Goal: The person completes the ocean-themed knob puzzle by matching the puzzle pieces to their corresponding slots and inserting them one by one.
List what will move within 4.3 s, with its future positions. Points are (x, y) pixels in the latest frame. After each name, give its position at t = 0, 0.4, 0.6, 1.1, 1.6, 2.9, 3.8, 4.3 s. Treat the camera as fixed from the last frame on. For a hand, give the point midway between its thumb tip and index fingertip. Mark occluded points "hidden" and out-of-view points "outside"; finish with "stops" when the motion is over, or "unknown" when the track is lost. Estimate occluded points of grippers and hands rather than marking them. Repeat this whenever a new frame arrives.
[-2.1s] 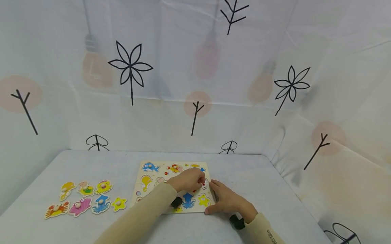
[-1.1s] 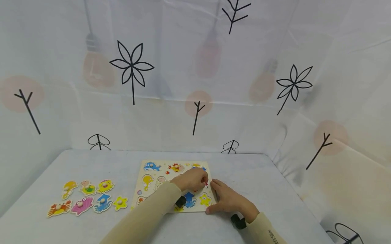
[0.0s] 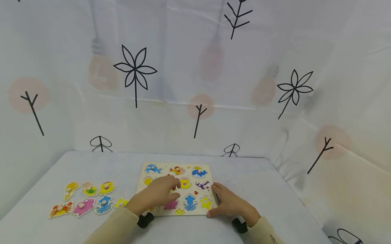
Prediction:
yellow octopus puzzle piece: (106, 188) (106, 188) (106, 188) (106, 188) (106, 188) (109, 188) (129, 191) (152, 187)
left hand: (185, 194) (167, 195) (159, 193) (138, 189) (120, 186) (114, 190) (134, 191) (157, 187)

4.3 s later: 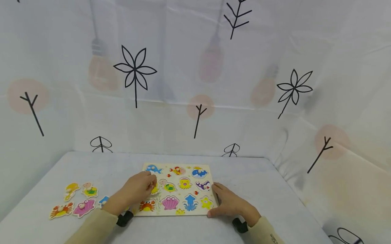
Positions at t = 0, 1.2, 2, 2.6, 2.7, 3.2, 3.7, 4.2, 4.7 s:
yellow octopus puzzle piece: (153, 188) (186, 185) stops
left hand: (158, 188) (189, 186) (192, 185) (192, 184) (192, 185) (192, 184) (176, 185) (153, 188) (126, 192)

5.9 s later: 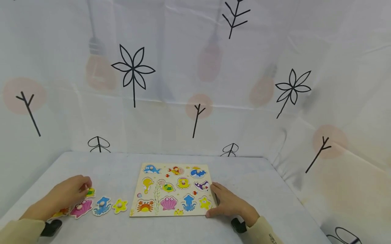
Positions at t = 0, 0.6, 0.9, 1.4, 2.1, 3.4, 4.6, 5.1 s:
green turtle puzzle piece: (89, 192) (89, 192) (89, 192) (98, 190) (122, 186) (162, 188) (169, 187) (169, 187)
left hand: (94, 192) (94, 192) (94, 192) (103, 190) (128, 186) (166, 186) (173, 187) (173, 187)

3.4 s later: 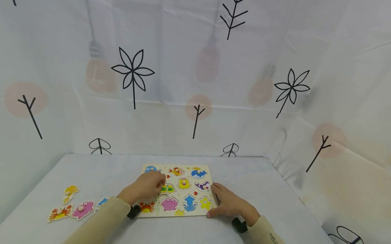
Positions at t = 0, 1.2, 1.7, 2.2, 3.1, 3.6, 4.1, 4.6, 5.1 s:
left hand: (167, 187) (174, 187) (174, 187) (173, 188) (172, 187) (156, 189) (130, 190) (104, 192) (84, 192)

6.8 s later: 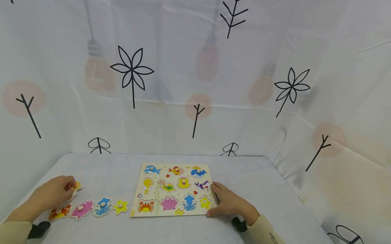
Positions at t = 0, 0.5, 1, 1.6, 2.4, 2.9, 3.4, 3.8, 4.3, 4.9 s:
yellow-orange seahorse puzzle piece: (76, 188) (94, 185) (114, 184) (130, 184) (149, 184) stops
left hand: (79, 193) (97, 190) (116, 189) (134, 188) (151, 186) (153, 187) (153, 187) (151, 187) (138, 196) (132, 205)

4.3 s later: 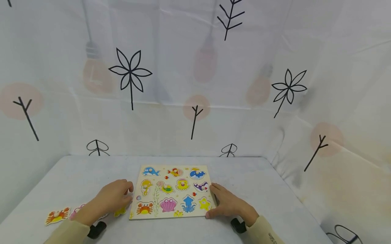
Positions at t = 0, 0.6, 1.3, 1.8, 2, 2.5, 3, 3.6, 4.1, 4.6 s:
yellow starfish puzzle piece: (120, 211) (120, 211) (122, 210) (123, 210) (123, 209) (136, 206) (167, 206) (192, 206) (205, 205) (207, 206)
left hand: (137, 198) (131, 207) (126, 210) (126, 210) (127, 210) (139, 206) (170, 206) (197, 205) (208, 206) (211, 206)

